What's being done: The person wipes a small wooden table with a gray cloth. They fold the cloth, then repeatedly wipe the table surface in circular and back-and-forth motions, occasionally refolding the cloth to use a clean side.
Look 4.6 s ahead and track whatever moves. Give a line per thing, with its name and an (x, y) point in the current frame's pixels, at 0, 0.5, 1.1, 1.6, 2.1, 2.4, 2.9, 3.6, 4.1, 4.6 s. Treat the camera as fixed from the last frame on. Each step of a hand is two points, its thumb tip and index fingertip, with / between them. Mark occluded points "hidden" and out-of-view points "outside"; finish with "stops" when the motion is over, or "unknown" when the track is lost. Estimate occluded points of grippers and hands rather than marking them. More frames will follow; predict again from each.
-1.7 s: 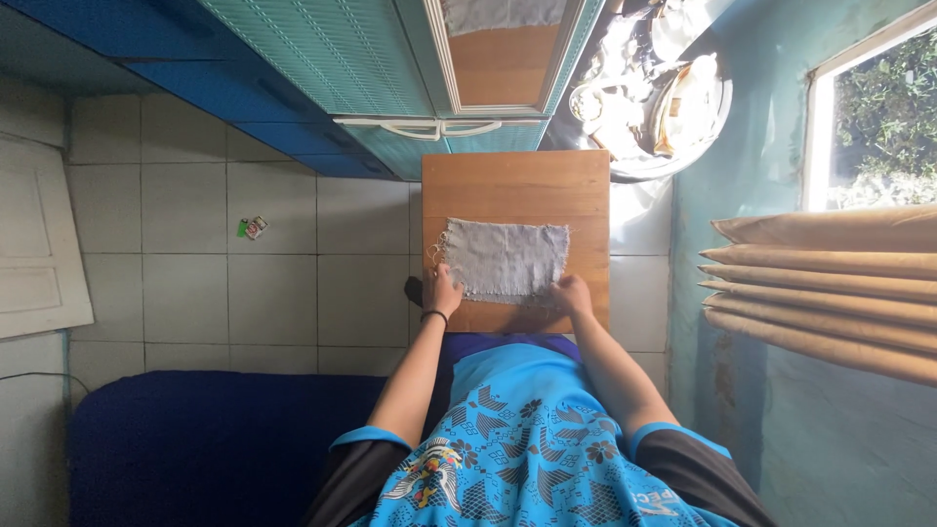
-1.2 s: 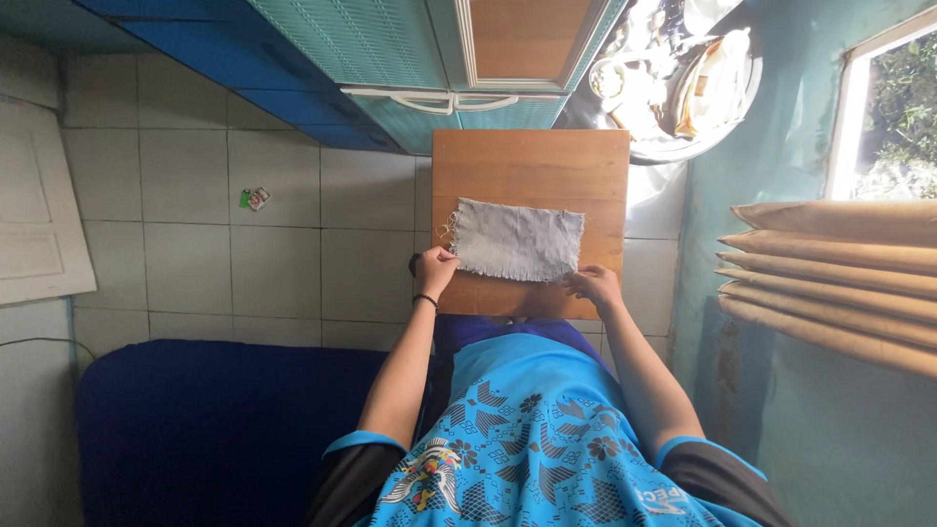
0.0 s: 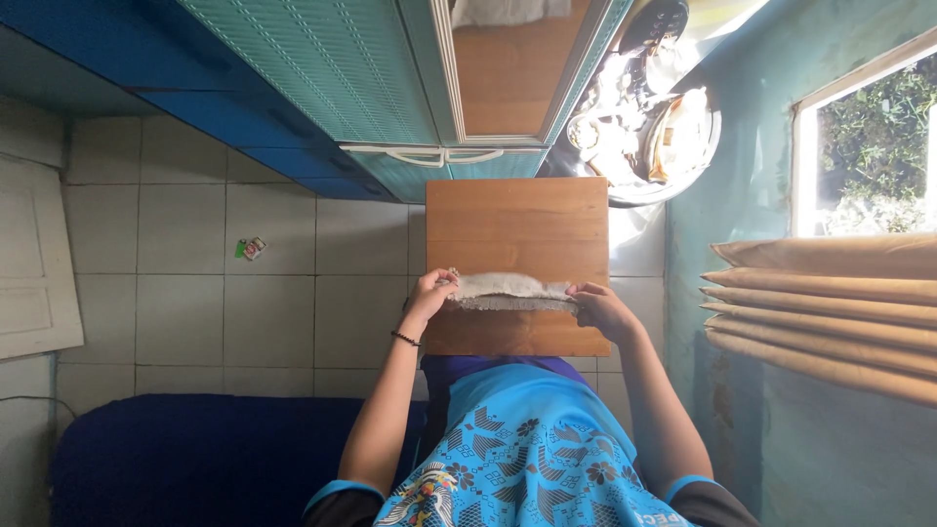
gray frayed cloth: (509, 290) (502, 257) (492, 261) (491, 240) (488, 242) (486, 241) (502, 232) (498, 224) stops
left hand: (460, 284)/(459, 276) (456, 281)/(443, 273) (429, 263)/(431, 266) (455, 261)/(434, 243) (450, 265)/(437, 269) (445, 264)/(439, 266) (443, 213)/(432, 207) (450, 254)/(444, 254) (443, 197)/(428, 185) (453, 257)/(446, 260)
right hand: (572, 296)/(571, 294) (544, 287)/(557, 280) (557, 277)/(555, 282) (540, 268)/(547, 272) (525, 269)/(532, 273) (537, 260)/(541, 262) (565, 223)/(572, 211) (557, 252)/(556, 252) (574, 211)/(580, 202) (528, 260)/(537, 257)

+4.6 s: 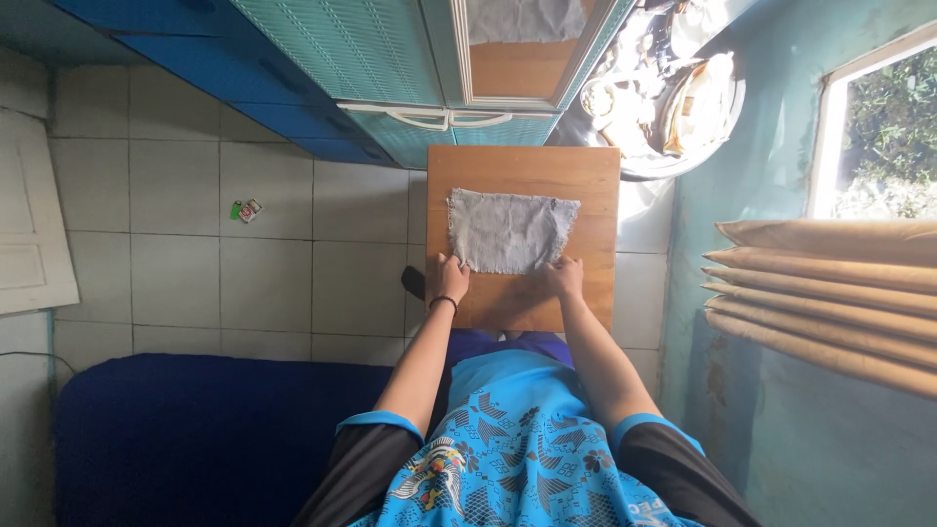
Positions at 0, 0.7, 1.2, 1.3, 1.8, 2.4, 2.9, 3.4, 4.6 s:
gray frayed cloth: (509, 231) (528, 224) (534, 206) (536, 197) (541, 189) (559, 201) (627, 196) (613, 177) (648, 218)
left hand: (467, 266)/(459, 268) (475, 243)/(463, 233) (495, 182)/(481, 155) (497, 189)/(489, 161) (508, 258)/(506, 240) (503, 272)/(520, 252) (559, 226)/(556, 201) (551, 240)/(560, 214) (551, 208)/(541, 202)
right hand: (544, 266)/(554, 263) (569, 276)/(573, 276) (610, 212)/(607, 206) (597, 214)/(607, 207) (556, 244)/(559, 229) (541, 267)/(540, 255) (601, 247)/(608, 224) (633, 236)/(639, 224) (701, 266)/(697, 244)

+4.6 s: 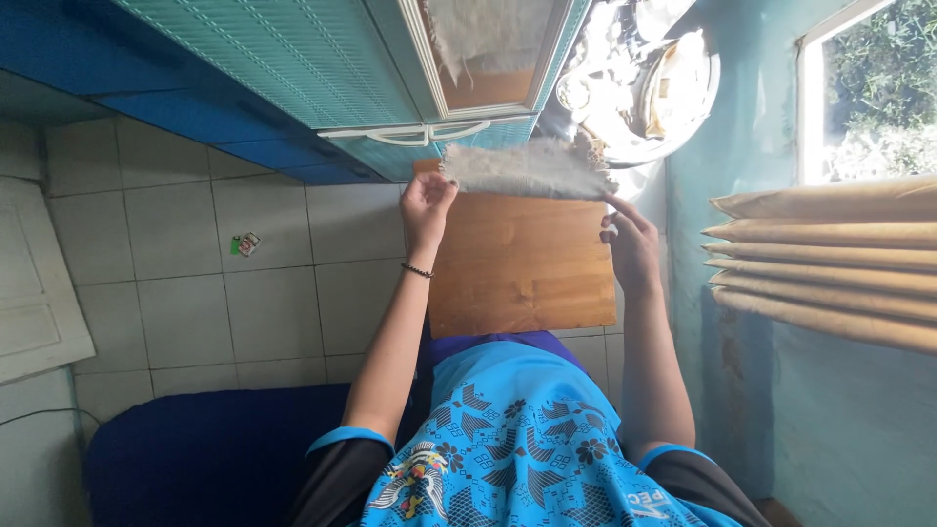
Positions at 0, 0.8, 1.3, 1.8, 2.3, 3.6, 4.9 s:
gray frayed cloth: (527, 170) (519, 226) (514, 202) (518, 237) (552, 220) (552, 220) (666, 258)
left hand: (456, 184)/(445, 179) (459, 211)/(449, 200) (467, 238)/(464, 224) (463, 241)/(466, 227) (536, 341)/(533, 336) (516, 273)/(515, 266) (580, 211)/(605, 203)
right hand: (611, 218)/(605, 198) (589, 236)/(586, 225) (555, 237)/(556, 227) (581, 245)/(575, 237) (558, 264)/(567, 243) (618, 257)/(632, 229) (599, 283)/(622, 274)

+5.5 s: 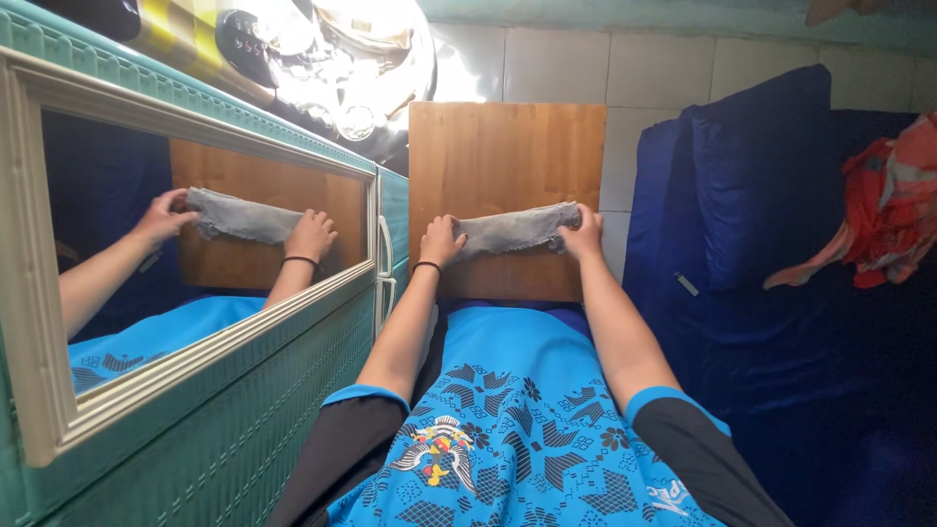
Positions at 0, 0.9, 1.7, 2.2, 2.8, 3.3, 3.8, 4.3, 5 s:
gray frayed cloth: (515, 231) (524, 187) (563, 156) (560, 154) (555, 160) (513, 208) (506, 201) (483, 165) (472, 158)
left hand: (465, 238)/(456, 225) (461, 236)/(439, 200) (471, 260)/(445, 203) (478, 261)/(448, 204) (469, 263)/(447, 203) (463, 247)/(449, 197) (514, 223)/(521, 218) (491, 186)/(494, 184) (486, 178)/(488, 176)
right hand: (559, 230)/(576, 205) (515, 224)/(525, 178) (557, 181)/(561, 174) (566, 182)/(559, 172) (558, 183)/(551, 177) (511, 248)/(508, 234) (548, 256)/(548, 247) (543, 258)/(542, 248) (539, 252)/(541, 245)

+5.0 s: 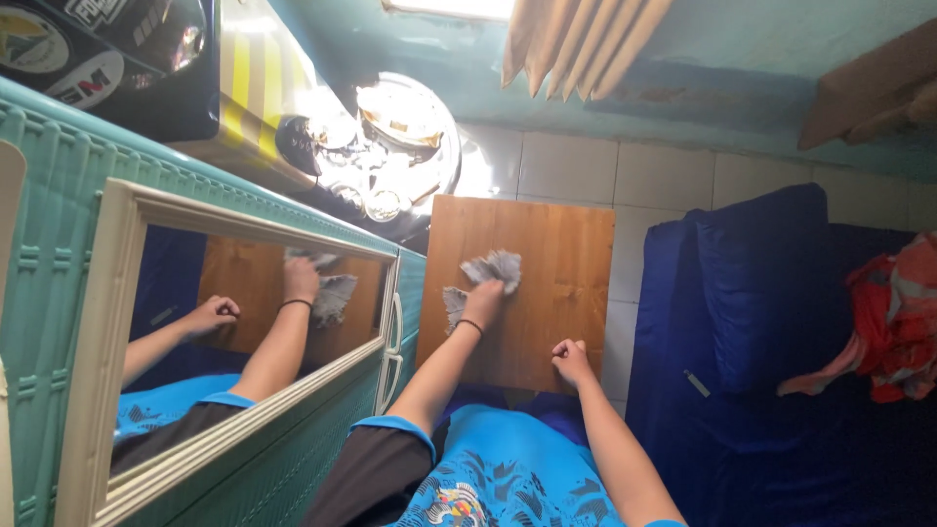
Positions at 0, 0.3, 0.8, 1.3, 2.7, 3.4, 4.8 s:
gray frayed cloth: (483, 285) (498, 317) (495, 315) (470, 275) (530, 348) (529, 338) (502, 325)
left hand: (499, 291)/(501, 289) (506, 325)/(510, 322) (509, 323)/(517, 312) (473, 257)/(472, 246) (485, 364)/(470, 311) stops
right hand: (553, 360)/(555, 353) (553, 362)/(554, 355) (550, 363)/(550, 357) (546, 360)/(544, 352) (548, 354)/(550, 338) (539, 348)/(545, 336) (529, 343)/(515, 327)

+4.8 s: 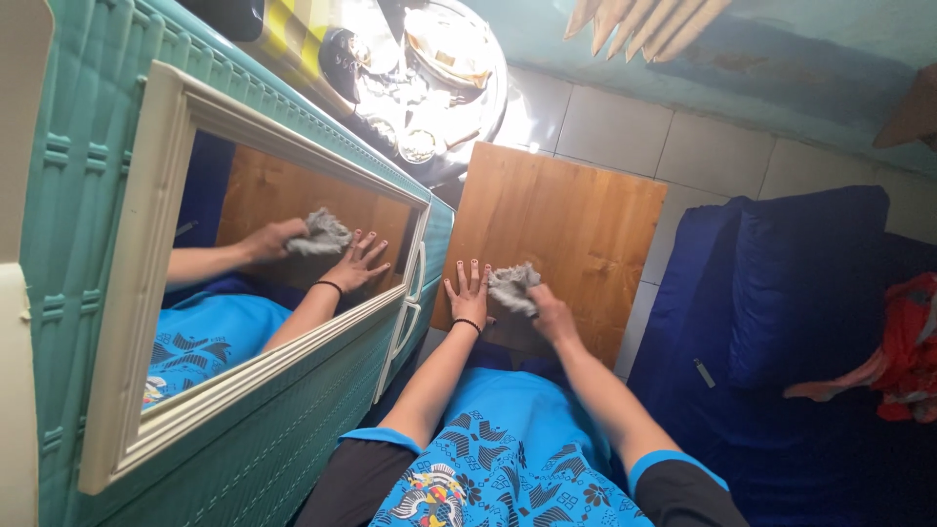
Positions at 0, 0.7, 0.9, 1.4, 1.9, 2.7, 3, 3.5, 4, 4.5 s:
gray frayed cloth: (512, 288) (509, 290) (541, 279) (518, 269) (627, 217) (534, 300) (636, 168) (553, 317) (625, 160) (524, 315)
right hand: (537, 312)/(526, 293) (523, 321)/(516, 302) (570, 285)/(554, 272) (534, 303)/(526, 283) (629, 234)/(647, 218) (554, 322)/(549, 298) (620, 198)/(635, 182) (546, 362)/(558, 327) (601, 205)/(608, 186) (528, 356)/(530, 320)

